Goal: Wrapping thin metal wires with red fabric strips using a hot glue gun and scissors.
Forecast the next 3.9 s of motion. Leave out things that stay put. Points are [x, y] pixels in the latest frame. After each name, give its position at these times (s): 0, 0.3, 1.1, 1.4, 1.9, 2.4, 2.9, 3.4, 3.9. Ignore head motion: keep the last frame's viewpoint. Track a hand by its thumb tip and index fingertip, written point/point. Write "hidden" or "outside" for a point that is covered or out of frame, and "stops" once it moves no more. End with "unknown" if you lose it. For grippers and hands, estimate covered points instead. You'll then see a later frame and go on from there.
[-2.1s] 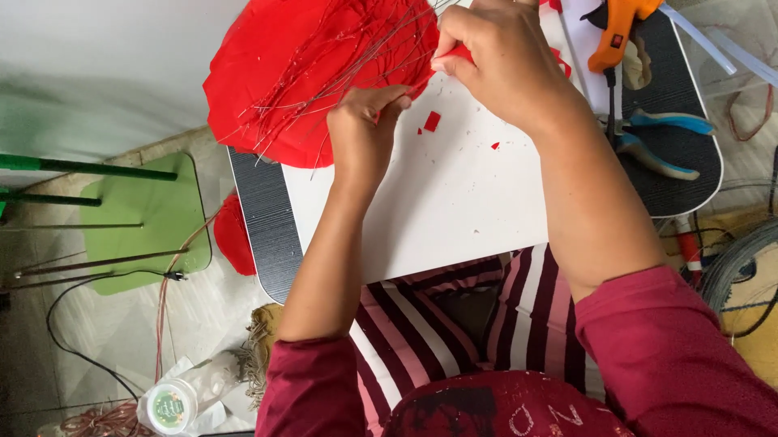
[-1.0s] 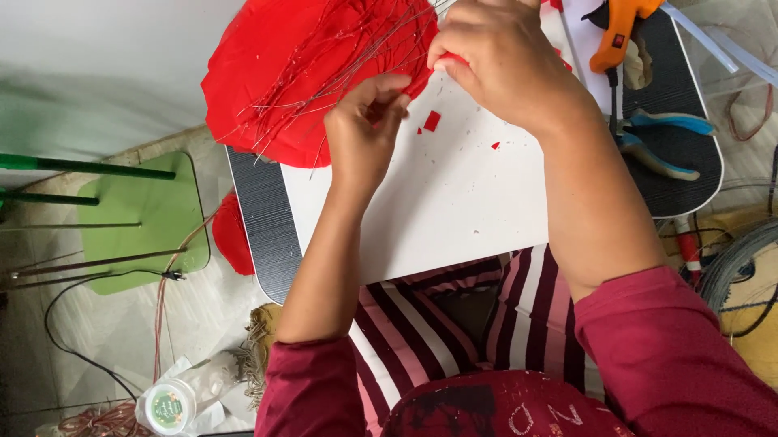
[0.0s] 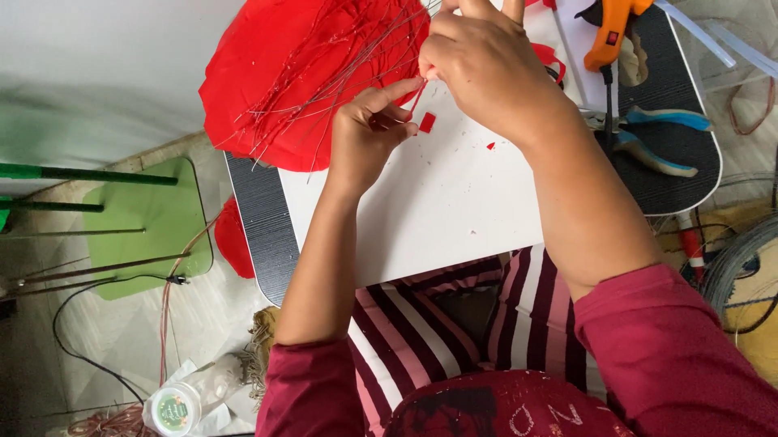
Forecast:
orange hot glue gun: [619, 12] [619, 12] outside outside outside [484, 1] [466, 16] [471, 10] [481, 3]
thin metal wire partly wrapped in red: [421, 92] [418, 96] [383, 61] [366, 53] [366, 58] [363, 65] [365, 70] stops
long red fabric strip: [430, 73] [444, 57] [460, 73] stops
left hand: [416, 127]/[415, 82] [416, 126]/[416, 79] [393, 108]/[378, 60] [372, 102]/[352, 79] [371, 102]/[358, 47] [371, 105]/[357, 44] [371, 103]/[362, 52] [370, 100]/[365, 55] [371, 101]/[369, 56]
right hand: [441, 55]/[445, 75] [426, 63]/[447, 57] [588, 29]/[640, 9] outside [476, 54]/[468, 23] [470, 58]/[468, 42] [458, 62]/[460, 33] [461, 58]/[466, 35] [462, 52]/[472, 21]

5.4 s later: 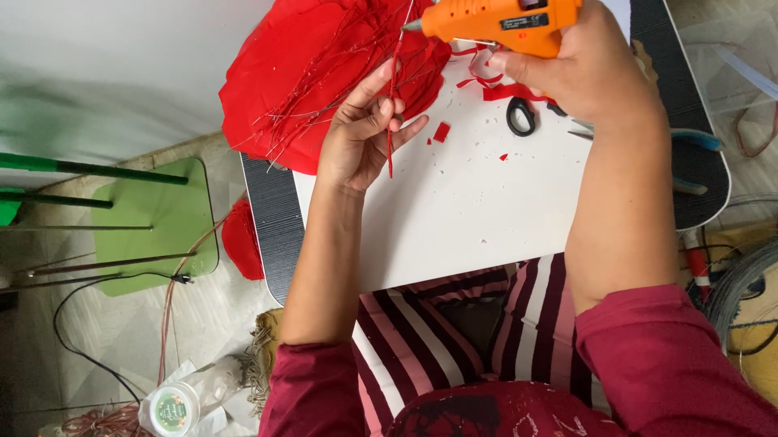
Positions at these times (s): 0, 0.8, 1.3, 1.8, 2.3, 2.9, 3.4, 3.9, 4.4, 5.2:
orange hot glue gun: [511, 17] [619, 24] [620, 6] [641, 34] stops
thin metal wire partly wrapped in red: [394, 80] [392, 76] [401, 79] [412, 89] [418, 92] [441, 93] [440, 106] [439, 101] [440, 102] [433, 97]
long red fabric strip: [491, 83] [491, 83] [491, 83] [491, 83] [440, 74] [469, 82] [465, 90] [466, 87] [463, 90] [461, 79]
left hand: [393, 110]/[393, 66] [393, 110]/[389, 65] [400, 110]/[401, 71] [400, 110]/[410, 84] [407, 104]/[421, 109] [427, 115]/[429, 104] [435, 133]/[443, 128] [425, 121]/[428, 110] [430, 126]/[429, 124] [420, 116]/[418, 108]
right hand: [493, 60]/[498, 28] [587, 15]/[589, 8] [618, 16]/[618, 72] [449, 83]/[424, 13] [449, 68]/[451, 75] [462, 55]/[477, 72] [454, 71]/[459, 76] [454, 70]/[455, 71] [457, 76]/[458, 81] [452, 74]/[450, 75]

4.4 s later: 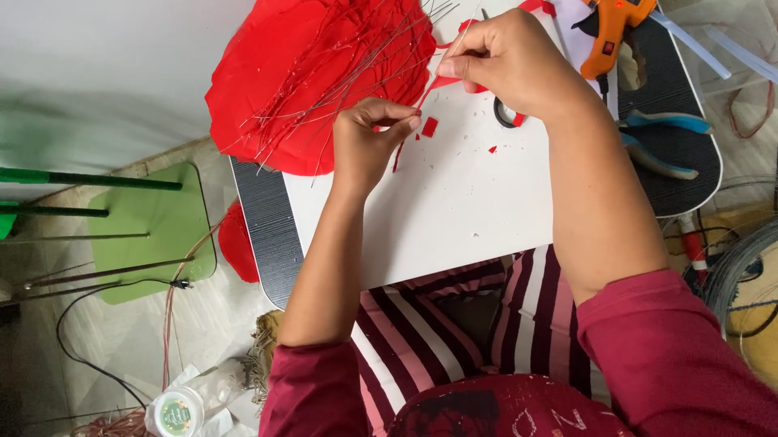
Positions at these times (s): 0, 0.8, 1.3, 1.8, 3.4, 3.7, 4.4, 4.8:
orange hot glue gun: [619, 11] [619, 11] [619, 11] [619, 11] [619, 11] [619, 11] [604, 21] [603, 18]
thin metal wire partly wrapped in red: [425, 93] [419, 89] [428, 88] [428, 85] [425, 105] [416, 96] [391, 89] [382, 89]
long red fabric strip: [447, 80] [444, 70] [470, 61] [463, 74] [461, 71] [494, 66] stops
left hand: [418, 119]/[416, 117] [407, 109]/[404, 101] [413, 112]/[421, 108] [412, 107]/[418, 100] [421, 125]/[424, 94] [411, 120]/[413, 87] [389, 109]/[376, 84] [380, 104]/[370, 93]
right hand: [441, 67]/[443, 72] [436, 65]/[434, 66] [442, 61]/[441, 63] [452, 54]/[443, 63] [452, 46]/[447, 58] [598, 5]/outside [589, 3]/outside outside

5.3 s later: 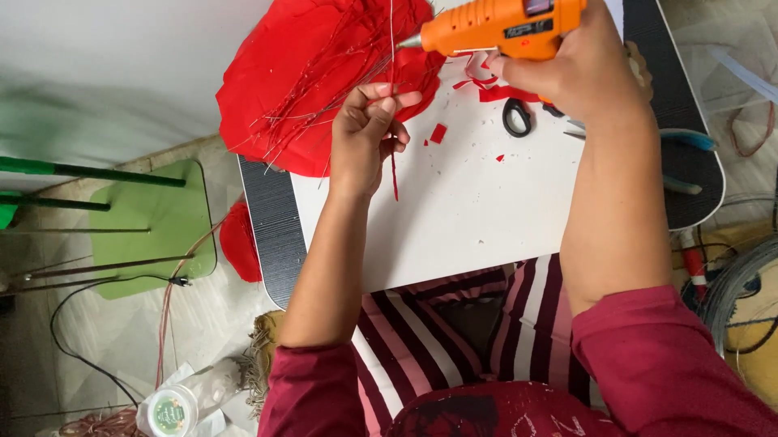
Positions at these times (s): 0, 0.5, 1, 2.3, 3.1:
orange hot glue gun: [504, 24] [488, 46] [490, 43] [506, 30] [496, 40]
right hand: [493, 64]/[522, 31] [481, 81]/[490, 62] [480, 79]/[490, 63] [485, 66]/[497, 41] [484, 74]/[496, 53]

